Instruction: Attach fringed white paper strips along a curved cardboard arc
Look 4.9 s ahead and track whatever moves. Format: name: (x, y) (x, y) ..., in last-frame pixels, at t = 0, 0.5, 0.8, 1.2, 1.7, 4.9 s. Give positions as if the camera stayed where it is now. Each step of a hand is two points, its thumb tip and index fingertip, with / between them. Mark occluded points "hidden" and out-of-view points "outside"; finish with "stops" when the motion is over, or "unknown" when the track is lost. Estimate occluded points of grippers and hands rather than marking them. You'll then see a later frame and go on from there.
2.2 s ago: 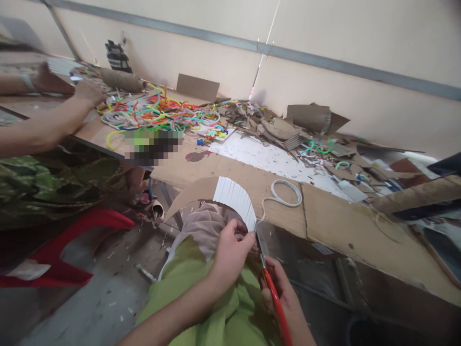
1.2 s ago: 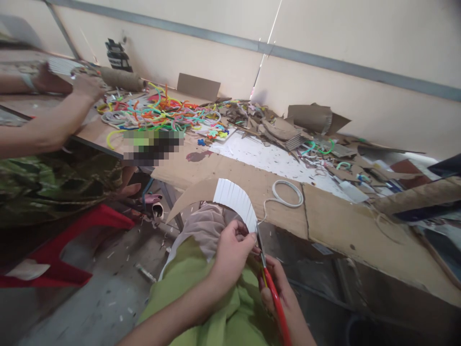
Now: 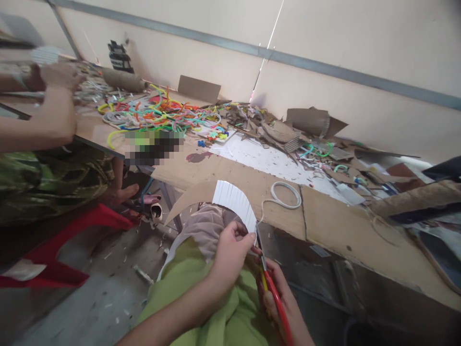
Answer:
curved cardboard arc with white strips: (217, 191) (218, 192) (218, 192) (218, 192) (217, 192) (230, 170)
scissors with red and yellow handles: (266, 275) (268, 276) (267, 277) (267, 276) hidden (364, 248)
left hand: (258, 233)/(248, 235) (259, 234)/(250, 236) (259, 234)/(250, 235) (259, 235)/(251, 236) (258, 233)/(249, 235) (255, 225)/(263, 224)

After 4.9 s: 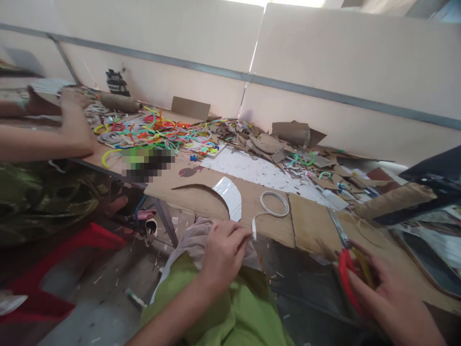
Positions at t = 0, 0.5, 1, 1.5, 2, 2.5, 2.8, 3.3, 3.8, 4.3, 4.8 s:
curved cardboard arc with white strips: (220, 184) (219, 186) (218, 186) (220, 187) (219, 187) (220, 186) (220, 186) (193, 179) (206, 178) (211, 179) (206, 183)
scissors with red and yellow handles: (349, 252) (333, 240) (334, 235) stops
left hand: (246, 235)/(253, 234) (247, 241)/(254, 237) (235, 245)/(244, 239) (226, 232)/(227, 236) (227, 228)/(228, 238) (229, 225)/(230, 238) (234, 225)/(231, 237) (219, 230)/(214, 238) (225, 238)/(221, 249) (226, 242)/(224, 251) (228, 243)/(222, 251)
right hand: (340, 263)/(342, 242) (308, 235)/(303, 225) (255, 235)/(247, 235) (254, 236)/(248, 235) (261, 242)/(254, 240) (275, 252)/(271, 250) (263, 237)/(255, 233) (236, 226)/(231, 225) (233, 229)/(233, 233) (238, 232)/(236, 236) (237, 231)/(235, 235)

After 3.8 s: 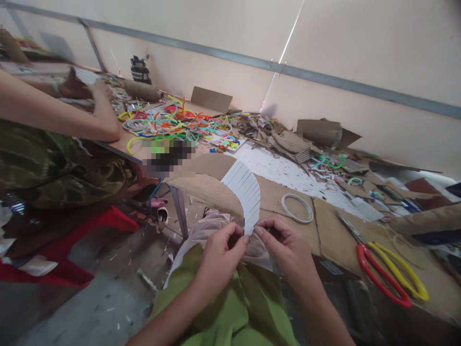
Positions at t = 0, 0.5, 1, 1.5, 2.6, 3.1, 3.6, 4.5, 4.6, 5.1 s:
curved cardboard arc with white strips: (230, 172) (236, 173) (231, 177) (236, 179) (218, 177) (239, 177) stops
left hand: (248, 236)/(243, 246) (249, 240)/(245, 248) (251, 241)/(244, 249) (259, 245)/(248, 253) (228, 231)/(226, 234) (241, 232)/(244, 232) (242, 234)/(241, 231) (241, 223)/(240, 233) (242, 225)/(240, 233) (242, 227)/(240, 231)
right hand: (257, 228)/(255, 231) (263, 231)/(260, 236) (262, 230)/(259, 234) (260, 235)/(260, 240) (263, 200)/(262, 204) (258, 223)/(260, 231) (252, 222)/(256, 229) (253, 222)/(253, 227) stops

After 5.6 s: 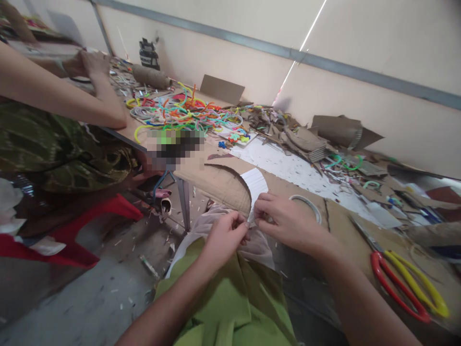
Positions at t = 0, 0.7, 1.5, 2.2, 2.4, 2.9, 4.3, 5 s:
curved cardboard arc with white strips: (249, 174) (248, 172) (248, 180) (245, 179) (245, 179) (242, 181) (233, 187) (230, 188)
scissors with red and yellow handles: (380, 255) (380, 255) (380, 255) (380, 255) (380, 255) (380, 255) hidden (295, 293)
left hand: (250, 224)/(247, 229) (251, 225)/(246, 230) (255, 239)/(252, 249) (252, 232)/(243, 245) (258, 233)/(253, 235) (262, 236)/(254, 235) (274, 241)/(259, 236) (273, 242)/(258, 236)
right hand: (264, 219)/(262, 226) (268, 223)/(266, 227) (257, 233)/(258, 239) (257, 234)/(255, 231) (258, 233)/(254, 229) (281, 250)/(277, 258) unknown

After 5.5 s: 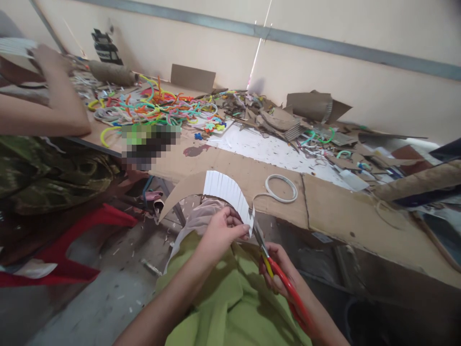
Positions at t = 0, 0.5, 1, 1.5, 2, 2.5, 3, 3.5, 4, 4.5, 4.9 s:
curved cardboard arc with white strips: (207, 183) (206, 184) (205, 184) (205, 184) (193, 179) (201, 174) (209, 168) (214, 163) (240, 178) (206, 196) (186, 194)
scissors with red and yellow handles: (269, 259) (264, 254) (264, 255) (263, 255) (267, 260) (290, 258) (342, 233) (349, 212) (344, 213) stops
left hand: (252, 227)/(241, 221) (251, 227)/(242, 221) (250, 229)/(241, 221) (250, 229)/(242, 221) (243, 214)/(233, 212) (246, 216)/(235, 214) (244, 216)/(236, 213) (234, 222)/(234, 217) (223, 240)/(231, 234) (203, 202)/(201, 207) (182, 202)/(183, 204)
right hand: (266, 277)/(259, 252) (256, 269)/(258, 246) (255, 270)/(258, 248) (264, 266)/(255, 248) (281, 269)/(256, 256) (322, 269)/(272, 252) (333, 240)/(330, 221) (354, 209)/(346, 203) (250, 187)/(244, 185) (231, 216)/(227, 203) (247, 207)/(240, 206)

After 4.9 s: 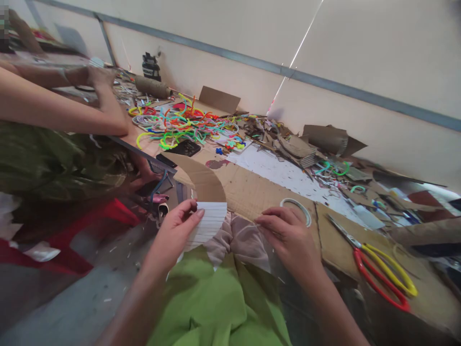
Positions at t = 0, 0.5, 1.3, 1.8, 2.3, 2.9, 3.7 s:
curved cardboard arc with white strips: (212, 202) (233, 212) (259, 212) (256, 213) (253, 213) stops
left hand: (209, 209)/(206, 211) (227, 218)/(232, 212) (249, 231)/(255, 226) (253, 230)/(253, 226) (250, 219)/(250, 229) (250, 219)/(248, 229) (245, 216)/(244, 226)
right hand: (264, 224)/(257, 223) (271, 222)/(269, 228) (264, 221)/(265, 228) (262, 220)/(263, 229) (258, 219)/(260, 227) (258, 219)/(259, 226) (263, 216)/(259, 215)

